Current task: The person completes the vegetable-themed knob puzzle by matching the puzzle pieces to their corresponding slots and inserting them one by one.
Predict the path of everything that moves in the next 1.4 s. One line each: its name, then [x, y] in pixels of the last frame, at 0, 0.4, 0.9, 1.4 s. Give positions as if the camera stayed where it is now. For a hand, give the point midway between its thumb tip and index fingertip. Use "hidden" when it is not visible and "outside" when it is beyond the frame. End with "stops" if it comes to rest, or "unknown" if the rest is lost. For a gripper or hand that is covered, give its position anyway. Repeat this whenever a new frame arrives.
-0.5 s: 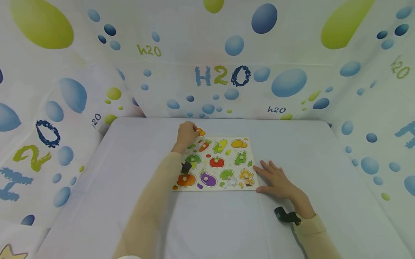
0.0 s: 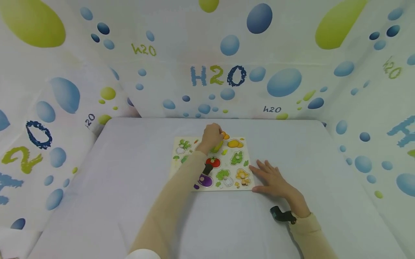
orange-yellow potato puzzle piece: [224, 135] [234, 140] [238, 143] [238, 144]
left hand: [217, 135] [227, 139] [231, 141] [230, 142]

